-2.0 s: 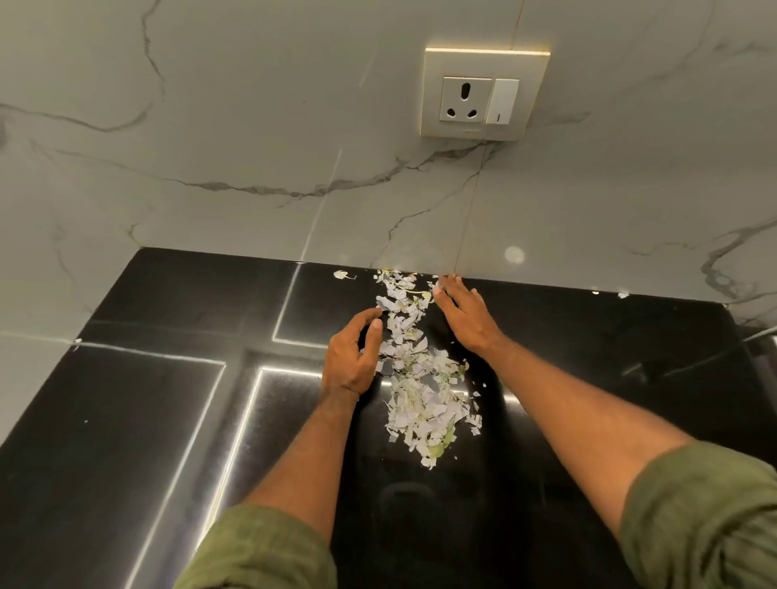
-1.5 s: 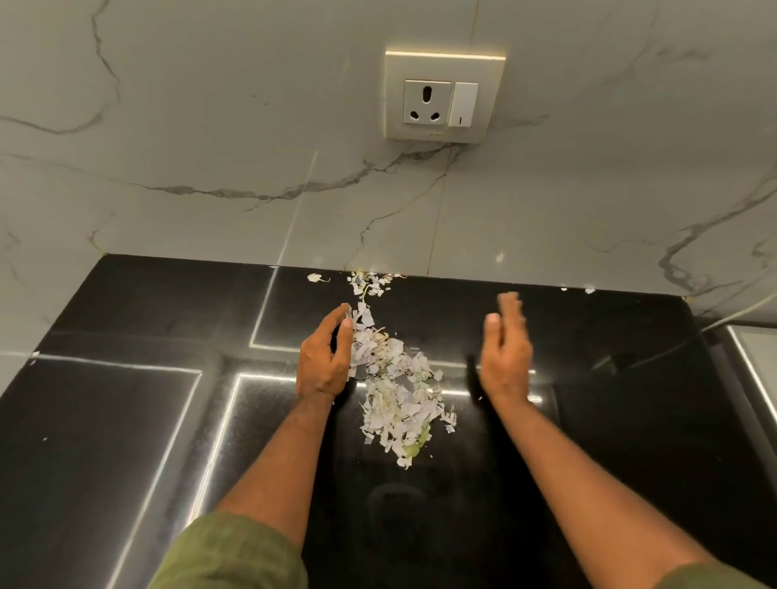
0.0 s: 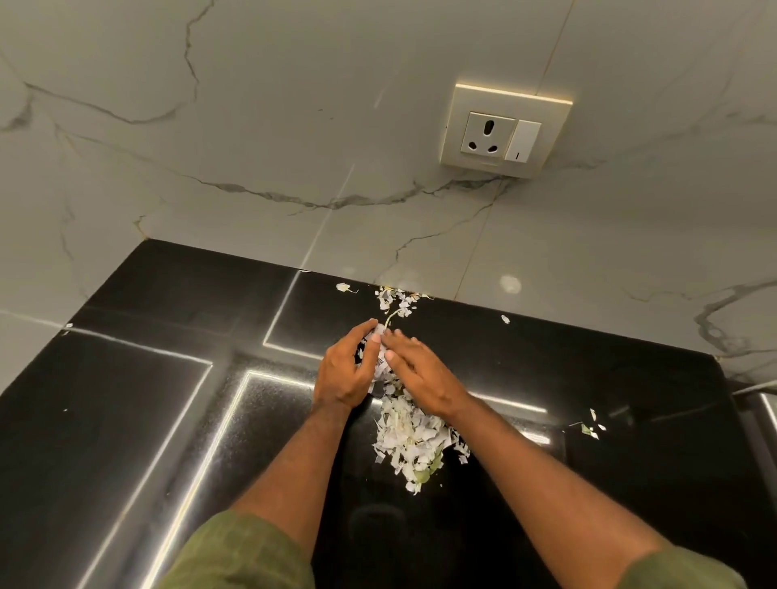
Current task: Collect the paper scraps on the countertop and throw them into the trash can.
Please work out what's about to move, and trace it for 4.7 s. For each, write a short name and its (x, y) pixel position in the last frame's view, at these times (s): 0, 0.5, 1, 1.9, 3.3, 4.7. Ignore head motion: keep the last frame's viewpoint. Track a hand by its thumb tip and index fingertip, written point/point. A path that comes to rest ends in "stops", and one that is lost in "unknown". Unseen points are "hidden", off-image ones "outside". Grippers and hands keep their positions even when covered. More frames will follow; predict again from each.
large pile of white paper scraps: (413, 425) (413, 417) (413, 418) (413, 416) (409, 415) (432, 452)
left hand: (376, 333)/(374, 319) (376, 333)/(375, 319) (376, 333)/(374, 319) (376, 332)/(374, 318) (363, 328)/(335, 297) (397, 426)/(410, 403)
right hand: (389, 351)/(384, 330) (480, 325)/(498, 310) (411, 302)/(405, 291) (415, 317)/(404, 304) (352, 308)/(337, 305) (489, 396)/(491, 370)

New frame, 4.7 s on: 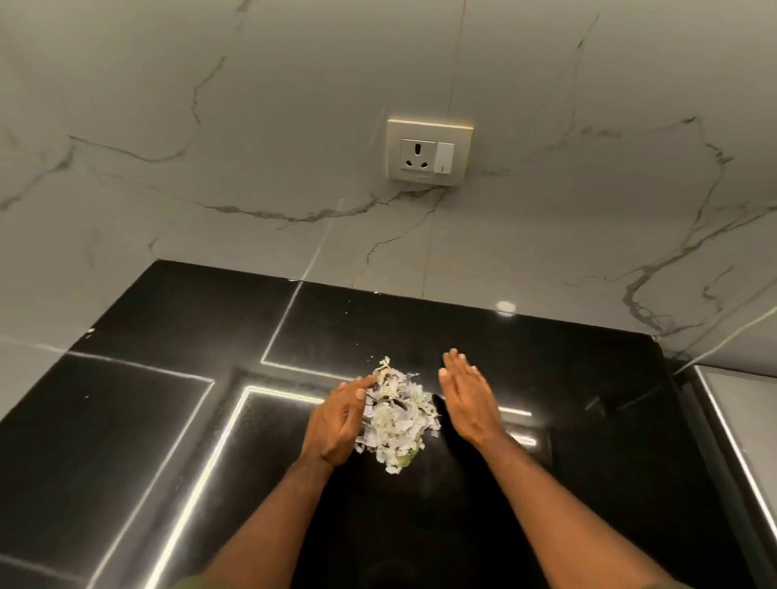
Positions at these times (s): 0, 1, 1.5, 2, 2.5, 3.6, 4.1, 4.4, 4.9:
large pile of white paper scraps: (396, 418) (403, 412) (394, 441) outside outside hidden hidden outside outside
left hand: (360, 388)/(375, 376) (392, 386)/(398, 379) (375, 418)/(373, 405) outside outside unknown
right hand: (444, 370)/(449, 351) (417, 392)/(412, 377) (391, 420)/(389, 399) outside outside unknown

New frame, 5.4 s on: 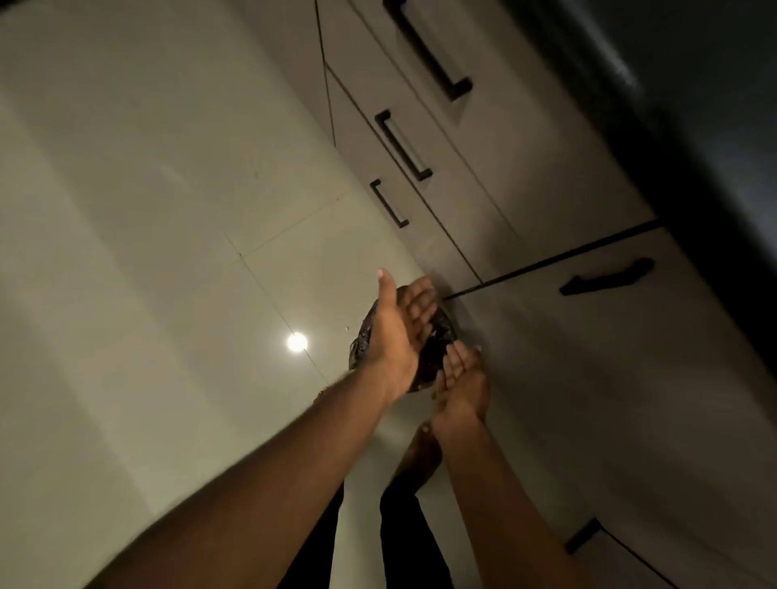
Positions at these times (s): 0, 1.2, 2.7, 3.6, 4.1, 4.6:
left hand: (379, 273)/(427, 283) outside outside outside outside outside

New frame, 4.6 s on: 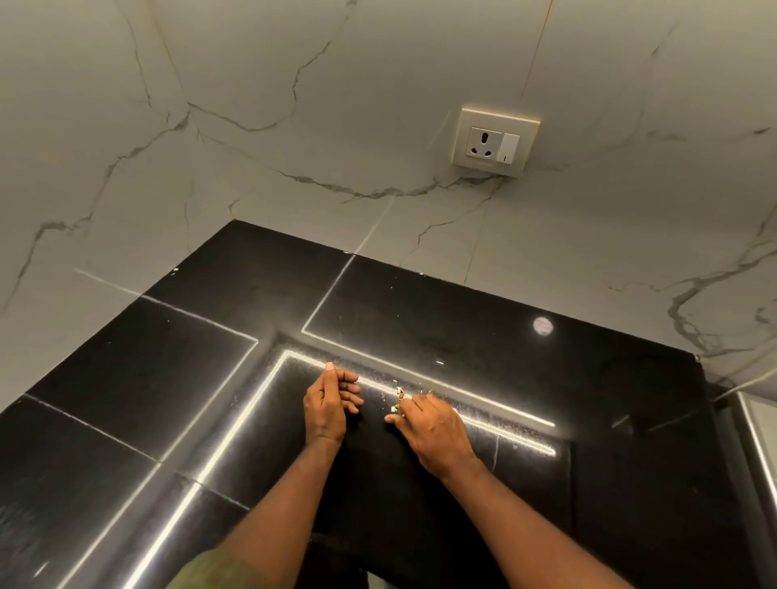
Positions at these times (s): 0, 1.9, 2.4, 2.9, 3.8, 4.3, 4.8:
small bunch of white paper scraps: (403, 396) (380, 397) (341, 410) (341, 407) (343, 405) (369, 400) (370, 405)
left hand: (328, 363)/(356, 381) (369, 367)/(388, 366) (329, 372)/(349, 383) (320, 370)/(351, 378) (311, 369)/(355, 373) (345, 371)/(386, 368) (360, 385)/(388, 379)
right hand: (390, 414)/(405, 419) (524, 357)/(484, 363) (408, 424)/(421, 388) (445, 471)/(464, 435) (380, 427)/(376, 394) (437, 412)/(430, 415) (363, 388)/(357, 387)

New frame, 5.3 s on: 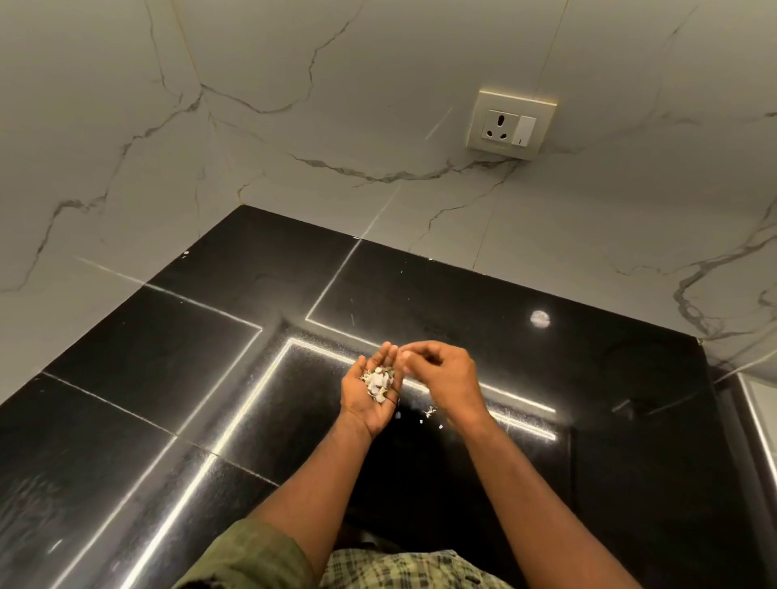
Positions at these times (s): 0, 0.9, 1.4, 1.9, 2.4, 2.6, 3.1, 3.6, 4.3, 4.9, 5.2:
small bunch of white paper scraps: (378, 383) (350, 378) (346, 380) (348, 379) (359, 383) (359, 384) stops
left hand: (368, 359)/(393, 352) (344, 351)/(365, 343) (342, 352)/(364, 346) (344, 351)/(366, 345) (351, 357)/(376, 349) (349, 359)/(374, 351) (348, 363)/(373, 360) (347, 357)/(369, 349) (347, 357)/(370, 349) stops
right hand: (406, 358)/(402, 351) (444, 443)/(453, 425) (434, 390)/(431, 373) (406, 414)/(397, 414) (392, 405)/(398, 391) (379, 364)/(384, 353) (377, 362)/(359, 348) (424, 423)/(419, 409) (396, 415)/(386, 415) (381, 365)/(377, 359) (382, 363)/(364, 352)

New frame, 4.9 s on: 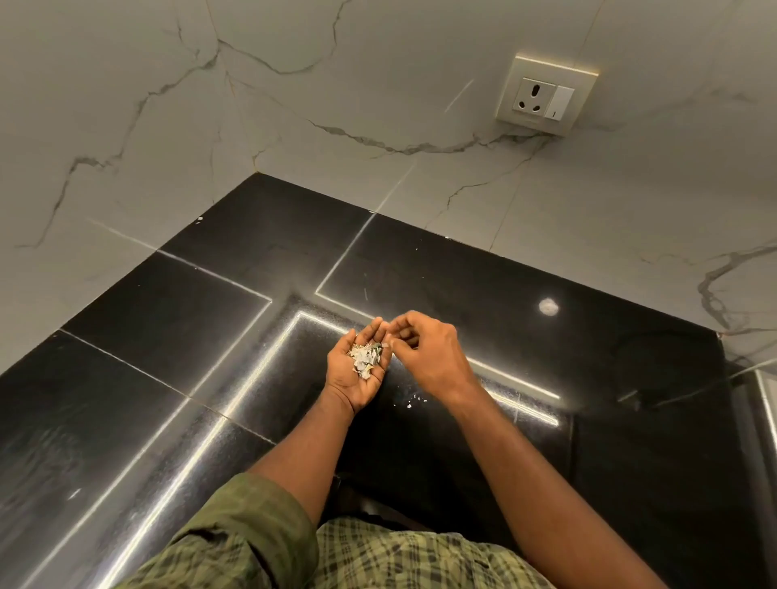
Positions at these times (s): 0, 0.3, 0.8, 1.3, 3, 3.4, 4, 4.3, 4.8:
small bunch of white paper scraps: (365, 358) (364, 359) (363, 358) (364, 361) hidden hidden outside hidden hidden
right hand: (395, 340)/(392, 334) (396, 338)/(378, 326) (407, 410)/(417, 392) (409, 412)/(409, 415) unknown

